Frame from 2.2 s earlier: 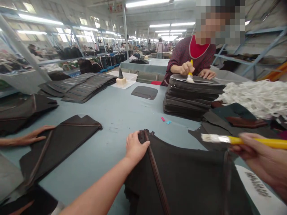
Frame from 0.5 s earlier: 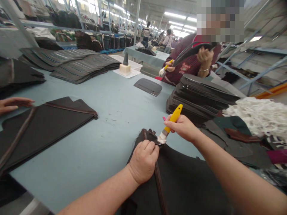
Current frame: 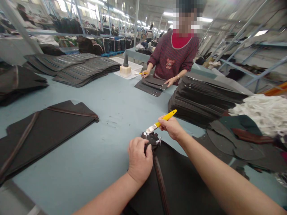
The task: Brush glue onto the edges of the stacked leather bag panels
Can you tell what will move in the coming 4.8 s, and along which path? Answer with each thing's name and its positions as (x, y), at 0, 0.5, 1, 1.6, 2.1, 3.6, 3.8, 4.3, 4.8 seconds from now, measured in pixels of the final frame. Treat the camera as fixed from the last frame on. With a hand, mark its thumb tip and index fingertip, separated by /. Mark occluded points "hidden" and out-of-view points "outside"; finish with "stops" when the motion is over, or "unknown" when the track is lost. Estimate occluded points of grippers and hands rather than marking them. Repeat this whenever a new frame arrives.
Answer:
yellow-handled glue brush: (161, 122) (164, 118) (179, 128) (164, 124) (156, 125) (150, 123) (150, 124) (151, 123) (155, 120)
left hand: (148, 146)/(148, 143) (146, 145)/(148, 141) (151, 153)/(157, 153) (151, 149)/(153, 150) (149, 151)/(146, 149) (145, 152)/(147, 149) (145, 152)/(147, 148) (147, 156)/(152, 152) (147, 157)/(151, 151)
right hand: (157, 119)/(160, 120) (160, 118)/(161, 118) (180, 134)/(179, 136) (163, 122)/(164, 122) (153, 124)/(155, 124) (146, 122)/(149, 123) (146, 123)/(148, 124) (148, 119)/(151, 121) (150, 117)/(153, 120)

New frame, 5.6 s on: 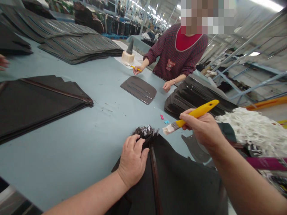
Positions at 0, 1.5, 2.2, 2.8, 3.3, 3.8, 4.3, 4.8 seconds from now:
yellow-handled glue brush: (188, 119) (179, 172) (200, 141) (167, 126) (163, 128) (171, 128) (178, 128) (181, 132)
stack of black leather panels with brown trim: (170, 182) outside (176, 192) (172, 191) (170, 187) (169, 186) (170, 179) (169, 180)
left hand: (144, 148)/(144, 140) (145, 180)/(153, 169) (153, 160)/(147, 149) (155, 161)/(146, 152) (148, 158)/(152, 154) (150, 158)/(153, 158) (154, 147)/(157, 156) (168, 175)/(155, 157)
right hand: (180, 116)/(181, 119) (172, 173)/(173, 169) (201, 139)/(190, 136) (163, 127)/(165, 128) (165, 125)/(164, 126) (177, 124)/(174, 126) (179, 125)/(178, 126) (185, 129)/(182, 132)

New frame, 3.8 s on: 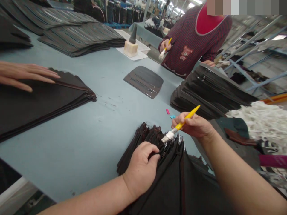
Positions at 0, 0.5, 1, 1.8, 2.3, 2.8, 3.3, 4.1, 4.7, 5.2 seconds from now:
yellow-handled glue brush: (181, 124) (186, 124) (191, 128) (219, 140) (268, 162) (192, 131) (179, 129) (210, 140) (182, 127) (182, 122)
stack of black leather panels with brown trim: (178, 186) (179, 179) (178, 180) (190, 204) (191, 203) (181, 186) (179, 185) (180, 185) (179, 180) (179, 180)
left hand: (156, 155)/(160, 155) (161, 144)/(164, 153) (177, 174)/(162, 155) (160, 180)/(178, 168) (153, 176)/(171, 163) (151, 173)/(163, 159) (156, 171)/(163, 155) (154, 170)/(166, 157) (155, 169)/(167, 155) (157, 169)/(167, 155)
right hand: (188, 120)/(184, 122) (188, 121)/(187, 122) (196, 125)/(192, 129) (226, 141)/(222, 141) (285, 176)/(271, 175) (192, 131)/(191, 130) (179, 128)/(178, 127) (217, 144)/(211, 145) (182, 127)/(180, 126) (182, 122)/(181, 121)

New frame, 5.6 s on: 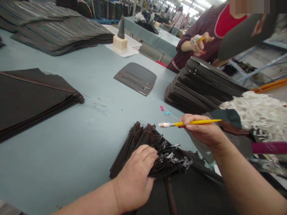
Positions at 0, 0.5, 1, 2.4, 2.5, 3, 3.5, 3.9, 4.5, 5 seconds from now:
yellow-handled glue brush: (188, 123) (193, 138) (191, 137) (182, 129) (188, 136) (194, 142) (170, 123) (171, 123) (176, 126) (192, 131)
stack of black leather panels with brown trim: (173, 185) (174, 185) (173, 184) (173, 182) (173, 182) (173, 182) (172, 176) stops
left hand: (149, 176)/(162, 160) (150, 171)/(158, 147) (146, 177)/(164, 158) (148, 171)/(157, 150) (148, 172)/(158, 150) (145, 177)/(162, 154) (152, 173)/(159, 150) (152, 173)/(156, 147) (150, 171)/(157, 146) (152, 173)/(158, 148)
right hand: (187, 129)/(186, 128) (200, 144)/(199, 146) (198, 144)/(197, 144) (182, 132)/(180, 132) (190, 139)/(187, 140) (197, 151)/(197, 153) (172, 121)/(170, 120) (169, 120)/(168, 120) (180, 126)/(177, 126) (195, 133)/(191, 134)

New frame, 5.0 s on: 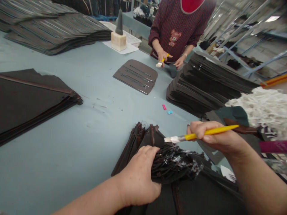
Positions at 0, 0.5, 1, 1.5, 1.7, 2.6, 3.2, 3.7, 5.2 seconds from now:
yellow-handled glue brush: (200, 134) (166, 117) (162, 118) (171, 118) (182, 123) (193, 121) (167, 121) (168, 121) (165, 120)
stack of black leather panels with brown trim: (178, 186) (175, 179) (175, 176) (176, 176) (177, 176) (178, 170) (176, 168) (177, 168) (174, 165)
left hand: (155, 182)/(161, 153) (157, 181)/(156, 151) (158, 179)/(154, 149) (156, 176)/(154, 148) (156, 176)/(151, 135) (165, 136)/(166, 141) (160, 137)/(164, 142) (160, 137)/(164, 141) (156, 137)/(161, 140)
right hand: (203, 136)/(199, 137) (167, 114)/(167, 115) (161, 116)/(162, 116) (175, 116)/(171, 117) (188, 122)/(184, 122) (199, 122)/(195, 122) (168, 119)/(167, 119) (168, 119)/(168, 119) (167, 118)/(165, 118)

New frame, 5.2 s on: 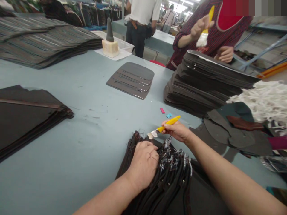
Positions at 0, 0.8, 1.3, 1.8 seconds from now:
yellow-handled glue brush: (164, 127) (170, 122) (175, 129) (177, 127)
left hand: (155, 152)/(161, 153) (155, 151)/(159, 154) (154, 148)/(158, 147) (153, 152)/(155, 148)
right hand: (165, 126)/(164, 126) (168, 121)/(168, 121) (181, 128)/(178, 127) (183, 126)/(181, 125)

